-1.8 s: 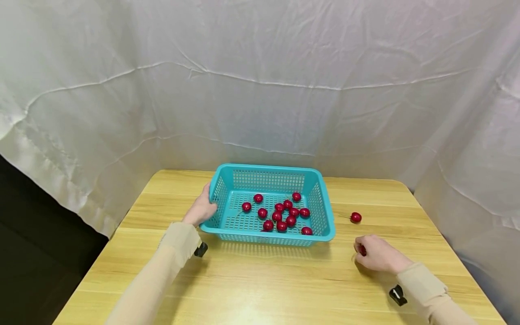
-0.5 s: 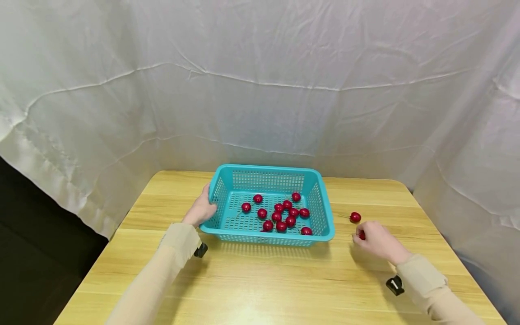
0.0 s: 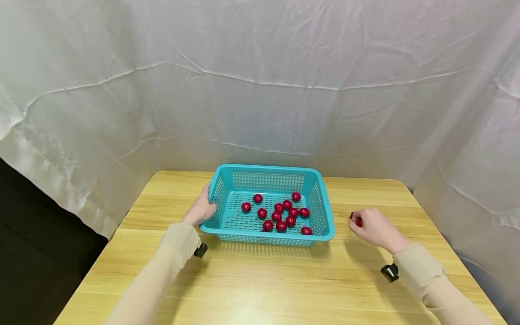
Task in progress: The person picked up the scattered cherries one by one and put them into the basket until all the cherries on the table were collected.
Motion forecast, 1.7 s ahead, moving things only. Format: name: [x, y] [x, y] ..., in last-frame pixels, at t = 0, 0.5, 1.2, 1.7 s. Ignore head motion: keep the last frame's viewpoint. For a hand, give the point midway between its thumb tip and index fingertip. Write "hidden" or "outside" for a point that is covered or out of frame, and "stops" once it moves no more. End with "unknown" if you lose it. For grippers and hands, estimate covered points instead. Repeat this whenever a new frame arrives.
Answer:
red cherry: [359, 221] [352, 208] [325, 192] [299, 180]
right hand: [357, 225] [348, 211] [322, 197] [299, 186]

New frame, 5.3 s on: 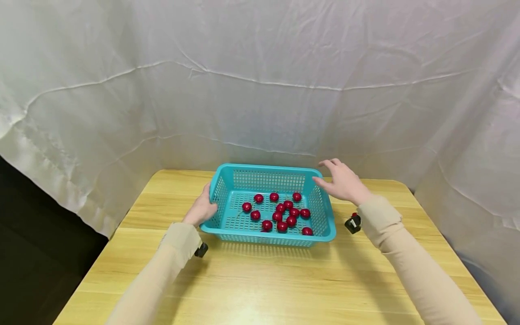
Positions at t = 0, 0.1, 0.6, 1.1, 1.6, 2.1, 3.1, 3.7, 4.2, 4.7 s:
right hand: [317, 172] [322, 171] [344, 177] [359, 192] [359, 201] [351, 208] [349, 221] [354, 230] [352, 230] [347, 221]

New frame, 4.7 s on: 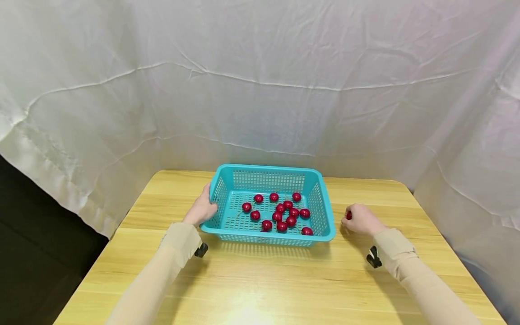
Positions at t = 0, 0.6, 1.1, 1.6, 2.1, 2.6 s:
red cherry: [349, 215] [347, 200] [341, 187] [326, 179] [306, 179] [289, 183]
right hand: [346, 221] [346, 204] [341, 192] [327, 183] [304, 184] [290, 188]

